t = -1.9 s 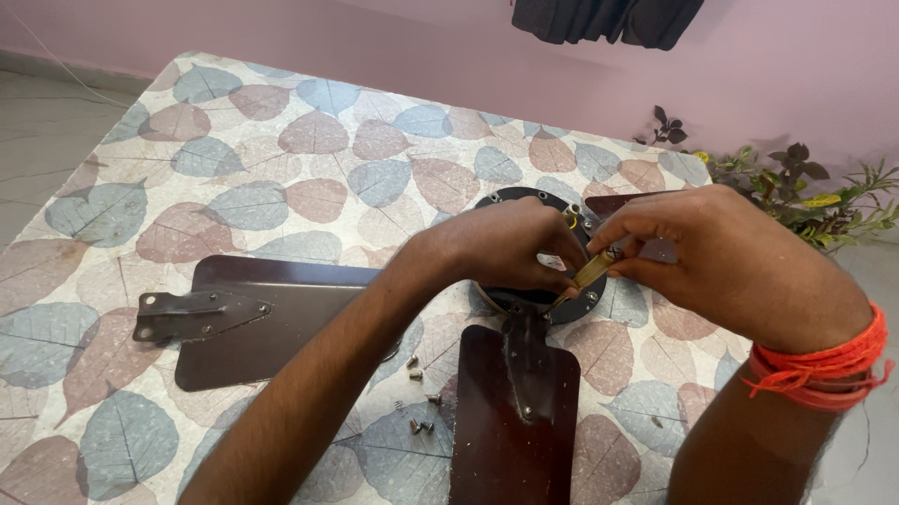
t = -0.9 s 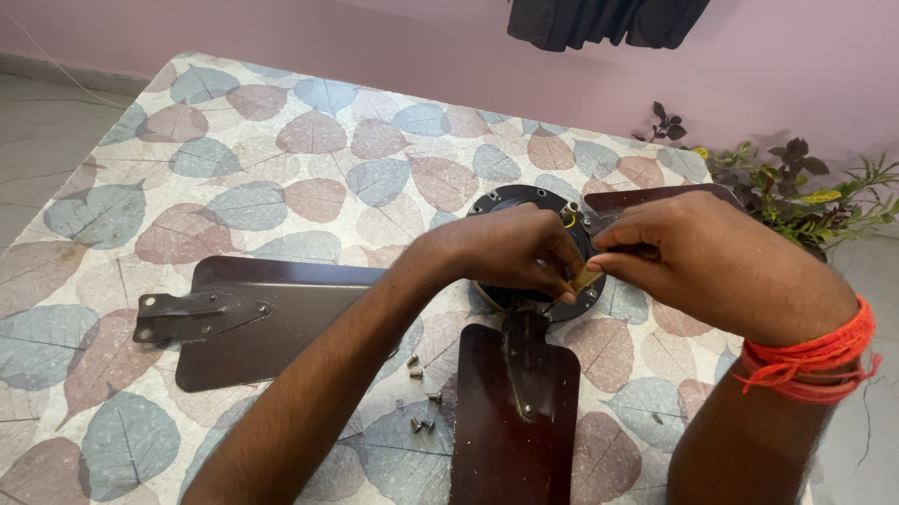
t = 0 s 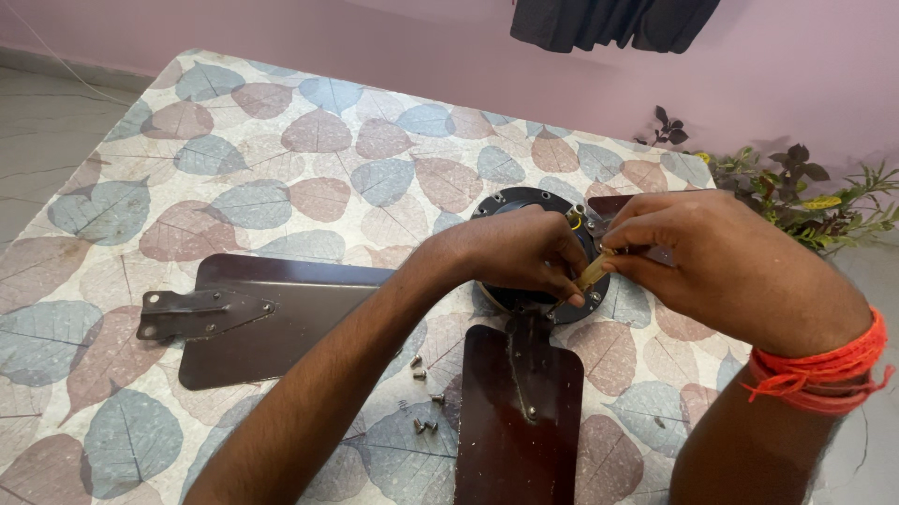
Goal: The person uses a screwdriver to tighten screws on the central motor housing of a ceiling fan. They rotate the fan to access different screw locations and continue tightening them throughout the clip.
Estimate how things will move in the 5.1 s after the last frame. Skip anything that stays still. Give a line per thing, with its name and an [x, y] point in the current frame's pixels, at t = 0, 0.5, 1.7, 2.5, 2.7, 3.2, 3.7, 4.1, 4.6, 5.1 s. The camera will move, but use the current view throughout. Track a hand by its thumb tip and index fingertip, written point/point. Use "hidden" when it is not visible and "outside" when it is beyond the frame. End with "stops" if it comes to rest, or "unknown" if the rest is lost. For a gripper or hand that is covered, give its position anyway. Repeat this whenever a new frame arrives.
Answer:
left hand: [573, 304]/[581, 285] [575, 306]/[576, 288] [574, 308]/[582, 287] [558, 305]/[579, 284] [531, 254]/[540, 220] [533, 297]/[531, 196] [530, 301]/[535, 195] [530, 299]/[533, 196] [541, 253]/[533, 231] [594, 303]/[598, 286]
right hand: [600, 271]/[601, 251] [597, 270]/[598, 250] [593, 272]/[600, 259] [598, 274]/[600, 256] [599, 282]/[603, 270] [587, 282]/[590, 263] [611, 283]/[605, 263] [601, 282]/[599, 257] [587, 277]/[591, 254] [601, 284]/[599, 257]

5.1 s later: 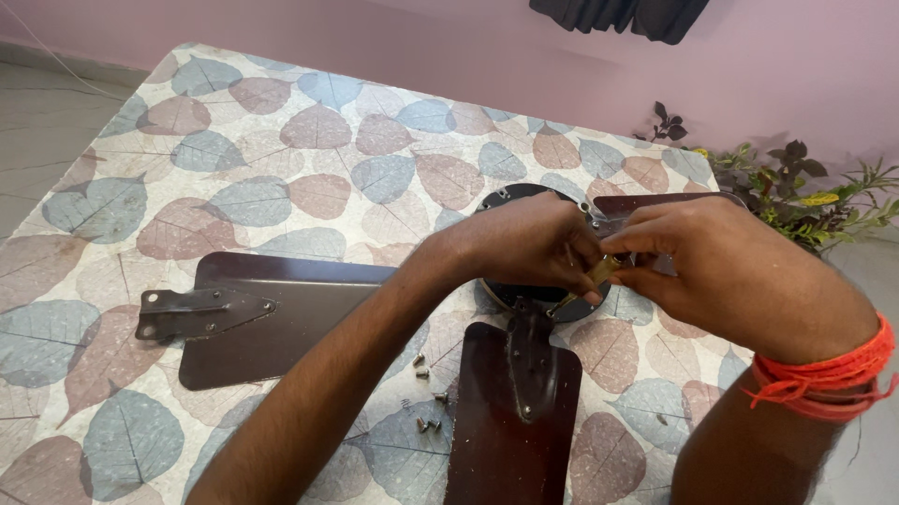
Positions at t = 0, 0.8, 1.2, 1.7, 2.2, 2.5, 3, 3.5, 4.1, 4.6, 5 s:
left hand: [595, 302]/[599, 284] [594, 303]/[600, 281] [593, 311]/[589, 284] [610, 308]/[600, 294] [607, 311]/[596, 294] [608, 303]/[599, 288] [603, 308]/[597, 289] [599, 302]/[591, 290] [603, 306]/[597, 292] [605, 310]/[596, 294] [609, 316]/[593, 291]
right hand: [602, 283]/[600, 256] [608, 290]/[605, 266] [611, 272]/[629, 276] [603, 279]/[625, 276] [614, 287]/[626, 277] [613, 292]/[626, 283] [606, 297]/[624, 286] [603, 282]/[644, 316] [609, 286]/[640, 307] [613, 292]/[648, 307] [620, 295]/[647, 309]

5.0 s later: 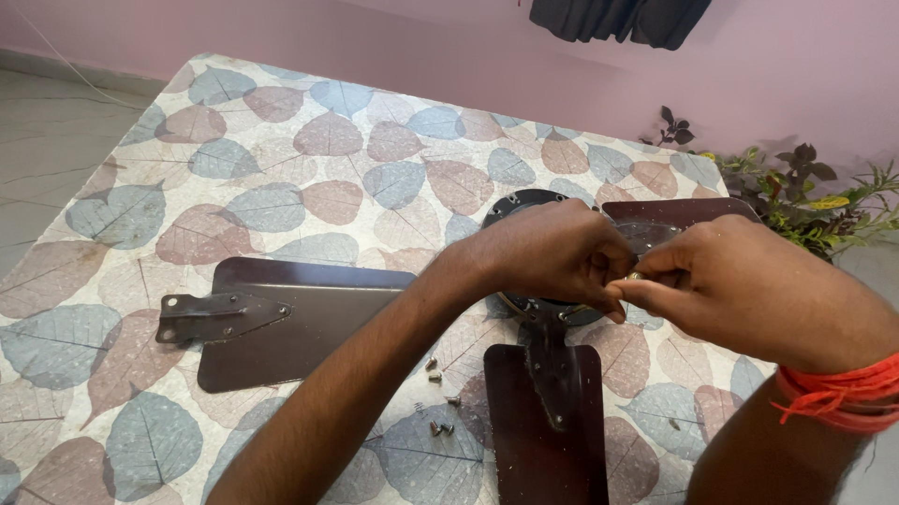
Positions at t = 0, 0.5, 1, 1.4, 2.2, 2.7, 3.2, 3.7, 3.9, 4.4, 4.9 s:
left hand: [616, 317]/[600, 292] [616, 318]/[601, 293] [622, 324]/[611, 298] [619, 326]/[600, 297] [614, 305]/[605, 284] [612, 310]/[613, 289] [608, 304]/[613, 285] [609, 299]/[602, 281] [618, 297]/[609, 285] [611, 303]/[606, 283] [608, 309]/[603, 283]
right hand: [627, 296]/[654, 310] [622, 302]/[659, 310] [623, 310]/[642, 304] [614, 296]/[625, 283] [621, 296]/[626, 276] [624, 296]/[634, 280] [633, 300]/[639, 278] [636, 284]/[646, 281] [626, 285]/[631, 268] [620, 287]/[626, 269] [615, 278]/[638, 286]

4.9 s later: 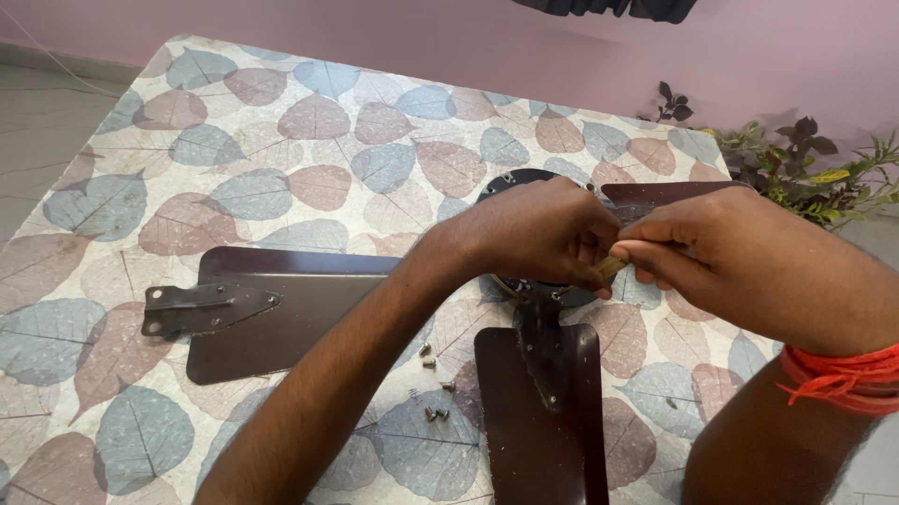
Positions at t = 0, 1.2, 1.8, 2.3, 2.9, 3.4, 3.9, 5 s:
right hand: [609, 262]/[633, 271] [611, 278]/[614, 261] [604, 278]/[628, 276] [619, 275]/[630, 269] [603, 277]/[607, 254] [615, 281]/[614, 254] [615, 280]/[616, 248] [630, 278]/[640, 279]

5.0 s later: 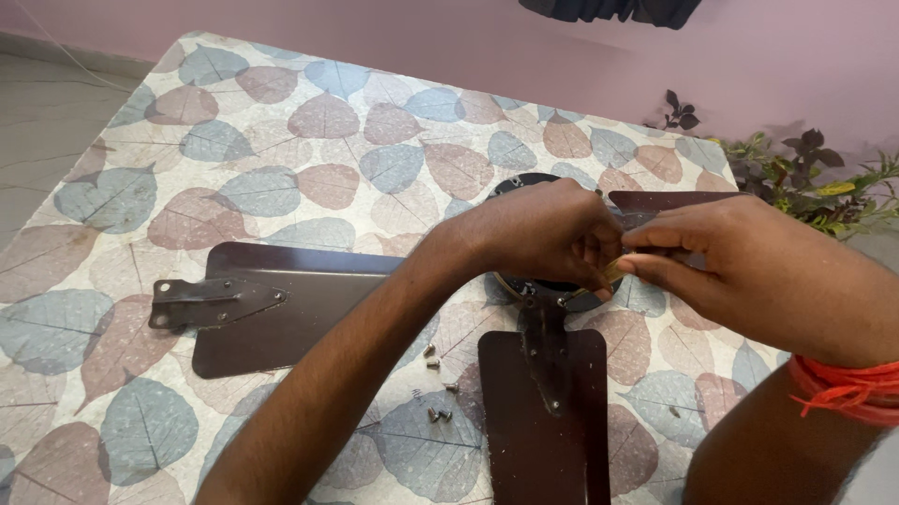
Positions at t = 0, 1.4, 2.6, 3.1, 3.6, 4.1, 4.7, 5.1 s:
left hand: [601, 294]/[600, 272] [620, 299]/[617, 274] [610, 296]/[601, 276] [610, 304]/[619, 279] [546, 293]/[567, 270] [552, 312]/[570, 294] [553, 297]/[567, 291] [560, 294]/[563, 288]
right hand: [637, 278]/[647, 279] [625, 277]/[627, 265] [630, 281]/[631, 251] [632, 283]/[637, 272] [652, 280]/[642, 254] [643, 282]/[632, 260] [646, 281]/[637, 265] [653, 283]/[643, 263]

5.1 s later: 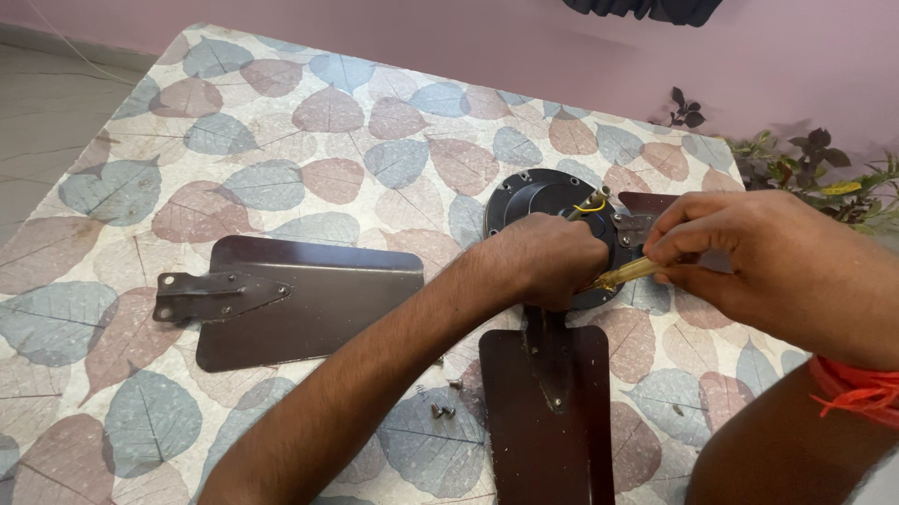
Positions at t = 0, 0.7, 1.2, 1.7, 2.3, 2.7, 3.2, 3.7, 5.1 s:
yellow-handled screwdriver: [625, 274] [609, 286] [605, 284] [606, 279] [607, 291] [613, 290] [609, 294] [631, 291] [653, 276]
left hand: [562, 293]/[565, 287] [571, 308]/[581, 287] [571, 312]/[586, 286] [578, 308]/[592, 289] [576, 309]/[584, 295] [553, 307]/[564, 300] [546, 305]/[564, 296] [547, 299]/[552, 291] [549, 294]/[548, 295]
right hand: [656, 283]/[647, 262] [626, 308]/[607, 281] [619, 293]/[629, 280] [633, 294]/[616, 272] [627, 294]/[632, 284] [637, 315]/[643, 291] [633, 317]/[630, 299] [659, 304]/[643, 273] [679, 281]/[670, 240]

